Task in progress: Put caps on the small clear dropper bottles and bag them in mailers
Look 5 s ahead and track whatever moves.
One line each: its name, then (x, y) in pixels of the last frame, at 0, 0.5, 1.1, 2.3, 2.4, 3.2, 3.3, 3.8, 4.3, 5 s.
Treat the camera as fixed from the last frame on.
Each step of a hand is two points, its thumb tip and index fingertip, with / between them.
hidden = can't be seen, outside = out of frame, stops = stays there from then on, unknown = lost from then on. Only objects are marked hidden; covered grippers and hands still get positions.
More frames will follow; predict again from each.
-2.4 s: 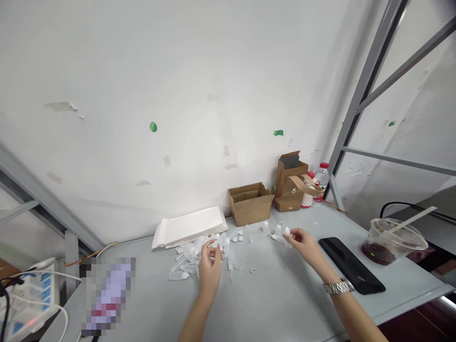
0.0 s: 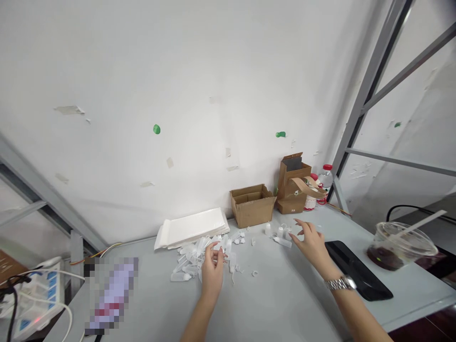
small clear dropper bottle: (283, 242) (281, 245) (297, 249) stops
small clear dropper bottle: hidden hidden hidden (244, 251) (246, 246) (234, 254) (235, 252) (232, 259) stops
left hand: (222, 248)/(219, 244) (223, 250)/(222, 248) (228, 255)/(227, 262) (240, 266)/(236, 267) (237, 266)/(237, 268) (224, 249)/(226, 248) (224, 249)/(226, 247) (227, 250)/(228, 249) (230, 251)/(227, 245) (232, 251)/(234, 249)
right hand: (291, 232)/(292, 223) (287, 249)/(284, 249) (295, 251)/(298, 248) (246, 252)/(241, 249) (246, 246)/(245, 244) (234, 256)/(233, 259) (234, 257)/(234, 261) (232, 260)/(231, 265) (233, 261)/(232, 263) (236, 261)/(233, 261)

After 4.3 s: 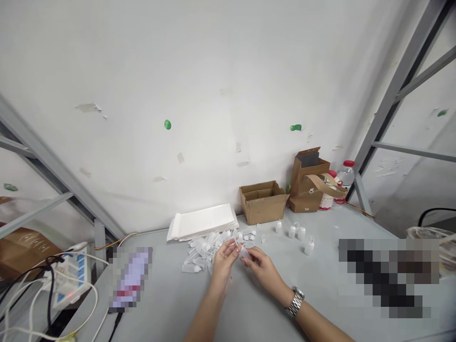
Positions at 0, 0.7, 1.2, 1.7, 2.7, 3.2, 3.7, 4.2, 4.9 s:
small clear dropper bottle: (243, 252) (244, 254) (243, 253) (244, 252) (240, 253) (241, 252) (243, 255) (232, 247) (226, 245)
left hand: (240, 248)/(236, 241) (241, 247)/(244, 246) (242, 248)/(245, 246) (244, 249)/(247, 245) (238, 246)/(243, 244) (235, 242)/(245, 243) (238, 246)/(246, 244) (230, 241)/(235, 239) (232, 243)/(225, 233)
right hand: (242, 257)/(241, 259) (245, 257)/(243, 257) (240, 258)/(241, 264) (239, 259)/(239, 262) (239, 258)/(238, 260) (244, 255)/(241, 265) (248, 255)/(243, 266) (248, 243)/(243, 249) (257, 238)/(252, 241)

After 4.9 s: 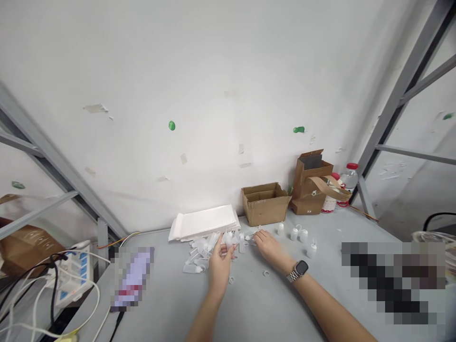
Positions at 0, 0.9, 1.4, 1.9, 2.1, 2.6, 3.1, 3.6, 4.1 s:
small clear dropper bottle: (227, 246) (223, 247) (225, 251) (229, 249) (231, 251) (235, 250) (234, 251) stops
small white bottle cap: (251, 238) (250, 269) (250, 246) (242, 248) (238, 247) (247, 237) (240, 241) (242, 244) (244, 245)
left hand: (234, 244)/(226, 233) (228, 244)/(224, 239) (231, 245)/(225, 240) (234, 248)/(229, 233) (234, 247)/(230, 234) (238, 249)/(235, 242) (238, 249)/(238, 244) (241, 251)/(243, 246) (238, 253)/(241, 245)
right hand: (258, 240)/(254, 243) (252, 271)/(249, 273) (249, 252)/(249, 256) (245, 255)/(244, 260) (241, 252)/(240, 257) (247, 241)/(243, 238) (240, 243)/(236, 241) (237, 245)/(241, 245) (242, 246)/(246, 247)

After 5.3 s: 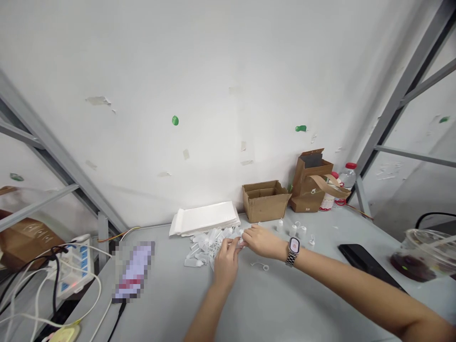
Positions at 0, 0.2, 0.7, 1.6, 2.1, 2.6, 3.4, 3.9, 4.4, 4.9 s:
right hand: (241, 241)/(246, 244) (242, 242)/(244, 242) (246, 244)/(244, 248) (247, 242)/(245, 240) (247, 240)/(249, 253) (262, 226)/(257, 236) (253, 234)/(255, 243) (253, 235)/(254, 243) (252, 236)/(252, 244) (258, 232)/(258, 242)

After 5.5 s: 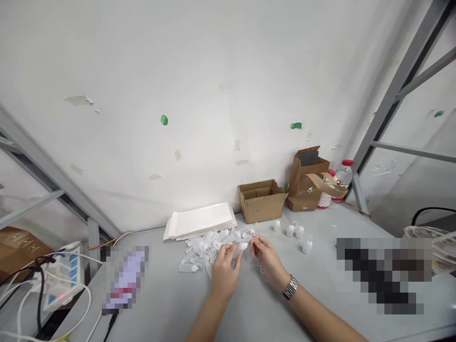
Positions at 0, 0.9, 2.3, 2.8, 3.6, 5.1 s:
small clear dropper bottle: (239, 249) (241, 250) (242, 252) (243, 255) (284, 234) (284, 234)
small white bottle cap: (244, 246) (244, 247) (245, 249) (247, 251) (283, 231) (284, 230)
left hand: (238, 252)/(240, 243) (240, 253)/(241, 246) (241, 256)/(243, 251) (244, 257)/(246, 254) (213, 238)/(209, 236) (235, 249)/(233, 242)
right hand: (253, 236)/(254, 247) (253, 237)/(253, 247) (251, 238)/(252, 247) (249, 241)/(250, 251) (285, 225)/(285, 233) (252, 236)/(249, 239)

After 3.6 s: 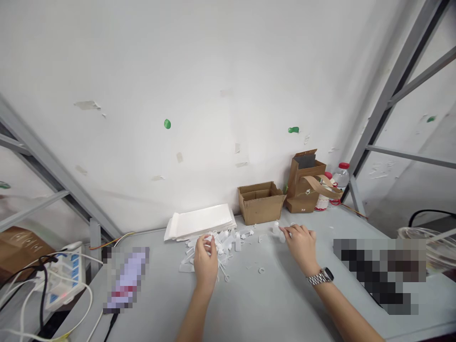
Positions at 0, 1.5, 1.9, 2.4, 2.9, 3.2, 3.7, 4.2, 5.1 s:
small clear dropper bottle: hidden (233, 244) (239, 254) (254, 243) (291, 247) (288, 243) stops
small clear dropper bottle: hidden hidden hidden hidden hidden hidden (223, 254) (230, 244) (238, 242)
left hand: (213, 239)/(209, 237) (235, 250)/(232, 243) (235, 247)/(231, 237) (229, 248)/(228, 245) (222, 247)/(221, 248) (217, 245)/(216, 244) (228, 259)/(224, 255) (230, 248)/(228, 246) (229, 248)/(234, 247)
right hand: (283, 226)/(284, 234) (252, 237)/(248, 240) (241, 254)/(238, 257) (257, 247)/(252, 243) (286, 248)/(288, 251) (285, 246)/(287, 242) (255, 258)/(250, 247) (240, 242)/(236, 242) (248, 238)/(243, 239)

